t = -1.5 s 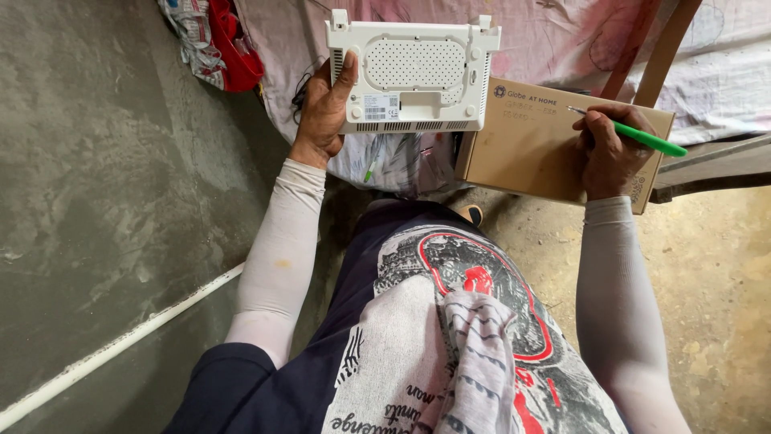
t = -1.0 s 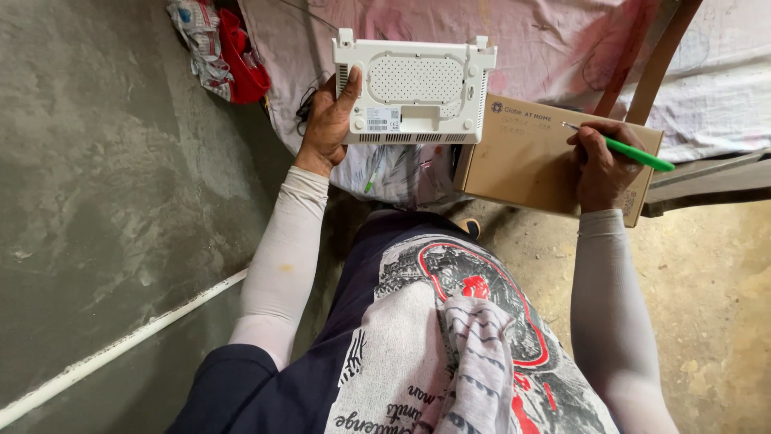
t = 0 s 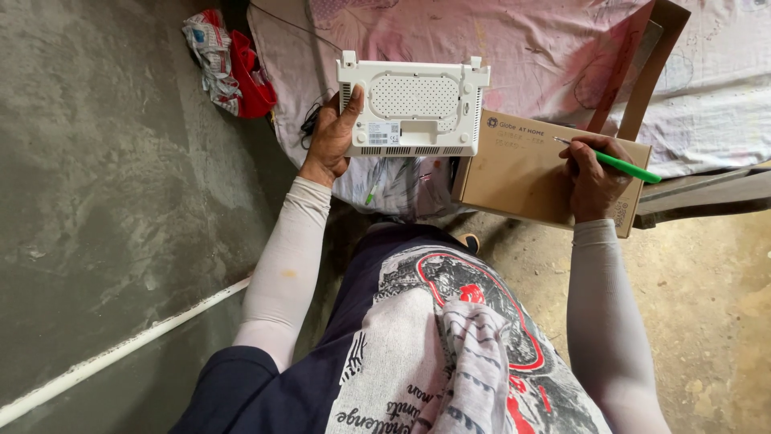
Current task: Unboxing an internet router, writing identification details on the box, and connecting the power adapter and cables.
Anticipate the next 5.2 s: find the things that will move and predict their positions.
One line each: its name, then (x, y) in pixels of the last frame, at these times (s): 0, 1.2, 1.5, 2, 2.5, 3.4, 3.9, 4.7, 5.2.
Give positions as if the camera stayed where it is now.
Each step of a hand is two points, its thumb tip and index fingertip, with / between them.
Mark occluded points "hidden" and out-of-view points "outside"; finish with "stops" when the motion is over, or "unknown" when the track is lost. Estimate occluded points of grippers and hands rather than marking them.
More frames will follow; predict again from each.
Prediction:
white router: (412, 107) (408, 107) (405, 108) (406, 107) (392, 105) stops
green pen: (610, 160) (607, 160) (605, 160) (607, 159) (595, 151) (587, 147) (588, 147) (590, 147) (600, 148)
left hand: (357, 92)/(371, 83) (356, 90)/(370, 83) (352, 91)/(367, 84) (353, 91)/(369, 82) (342, 92)/(357, 86) stops
right hand: (579, 141)/(577, 141) (576, 143)/(576, 139) (575, 142)/(576, 137) (576, 143)/(576, 137) (565, 137)/(566, 135) (558, 134)/(556, 133) (559, 134)/(557, 134) (560, 133)/(559, 133) (568, 133)/(566, 134)

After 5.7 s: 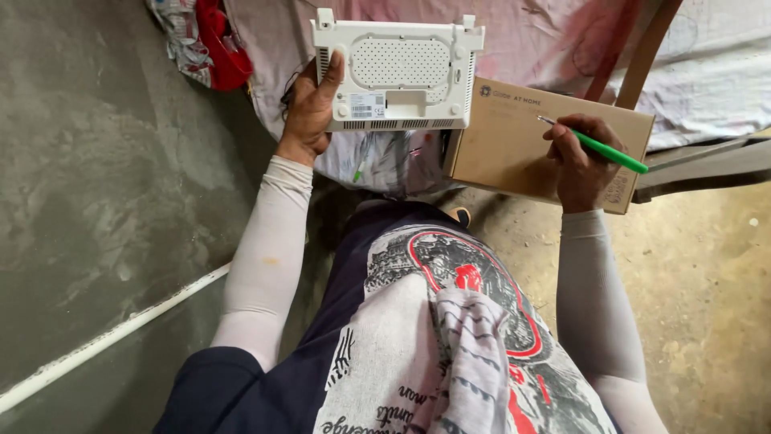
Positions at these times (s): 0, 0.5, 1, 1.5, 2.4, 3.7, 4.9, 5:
green pen: (594, 145) (597, 137) (598, 138) (597, 138) (598, 138) (597, 139) (583, 131) (579, 133)
right hand: (562, 127)/(562, 124) (561, 120)/(562, 122) (564, 120)/(565, 122) (562, 122)/(565, 122) (562, 121)/(563, 122) (563, 122)/(565, 121) (553, 115)/(555, 111) (547, 118)/(550, 116)

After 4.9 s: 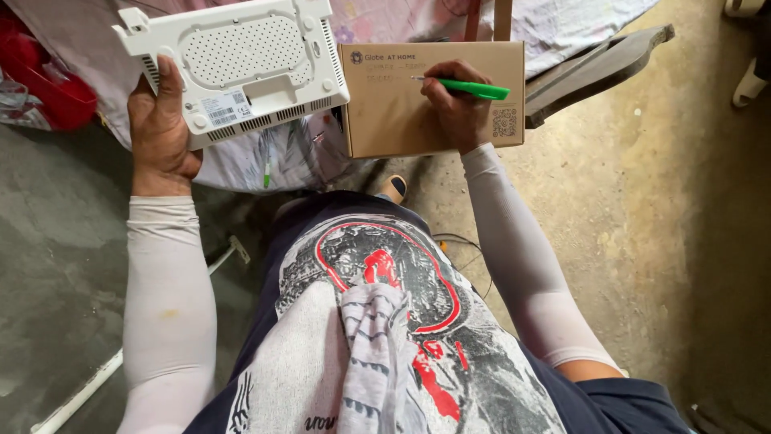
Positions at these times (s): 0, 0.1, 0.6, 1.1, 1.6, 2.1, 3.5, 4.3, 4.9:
left hand: (162, 65)/(196, 53) (158, 66)/(192, 57) (157, 73)/(189, 58) (170, 68)/(189, 43) (170, 70)/(194, 47) (161, 72)/(193, 57) (154, 78)/(187, 66) (156, 78)/(188, 66) (164, 81)/(189, 72)

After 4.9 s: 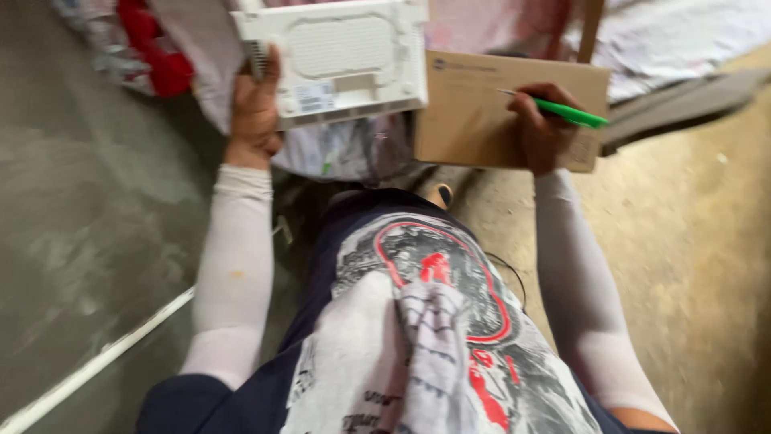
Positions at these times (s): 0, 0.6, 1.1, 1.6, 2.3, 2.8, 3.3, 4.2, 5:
green pen: (555, 108) (566, 111) (564, 109) (542, 102) (539, 104) (547, 105) (547, 107) (552, 105) (588, 114)
left hand: (268, 58)/(287, 52) (280, 55)/(299, 39) (280, 58)/(300, 38) (261, 49)/(288, 40) (263, 53)/(288, 45) (263, 50)/(288, 41) (265, 50)/(291, 44) (265, 52)/(292, 42) (277, 52)/(297, 36)
right hand: (520, 95)/(520, 93) (532, 97)/(531, 95) (529, 95)/(529, 92) (507, 91)/(509, 89) (508, 92)/(506, 91) (516, 88)/(515, 88) (515, 92)/(514, 90) (520, 92)/(520, 91) (550, 100)/(550, 100)

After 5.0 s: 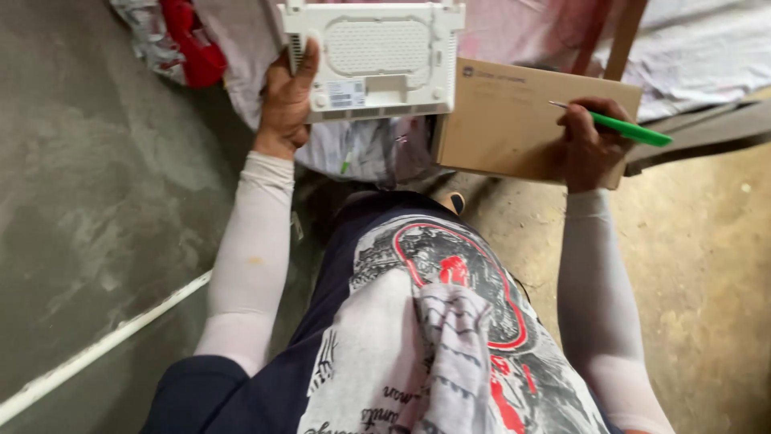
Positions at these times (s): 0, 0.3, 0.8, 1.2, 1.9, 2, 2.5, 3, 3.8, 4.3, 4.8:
white router: (375, 60) (381, 56) (381, 59) (380, 58) (382, 57) (378, 58) (358, 56) stops
green pen: (613, 123) (617, 125) (614, 124) (610, 124) (611, 124) (607, 125) (581, 115) stops
right hand: (574, 108)/(574, 108) (579, 108)/(582, 109) (579, 106)/(580, 109) (574, 106)/(576, 107) (575, 108)/(576, 108) (574, 109)/(575, 108) (548, 100)/(550, 97) stops

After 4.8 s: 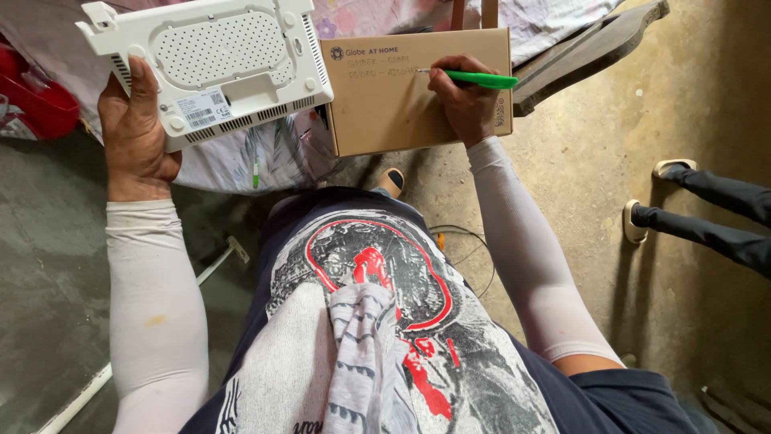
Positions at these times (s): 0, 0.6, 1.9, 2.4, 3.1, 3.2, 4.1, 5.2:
white router: (213, 66) (213, 66) (215, 67) (202, 51) (257, 8) outside (295, 44) (292, 6)
green pen: (469, 77) (473, 78) (502, 76) (549, 71) (574, 98) (584, 112) (513, 174) (411, 167)
left hand: (132, 70)/(164, 49) (131, 74)/(163, 48) (134, 67)/(165, 50) (113, 61)/(147, 30) (177, 20)/(211, 12) outside (264, 50)/(255, 74) (316, 64)/(317, 61)
right hand: (436, 69)/(435, 67) (441, 67)/(440, 66) (468, 61)/(470, 59) (514, 78)/(512, 96) (549, 111)/(541, 94) (561, 128)/(560, 103) (515, 173)/(509, 163) (411, 173)/(408, 180)

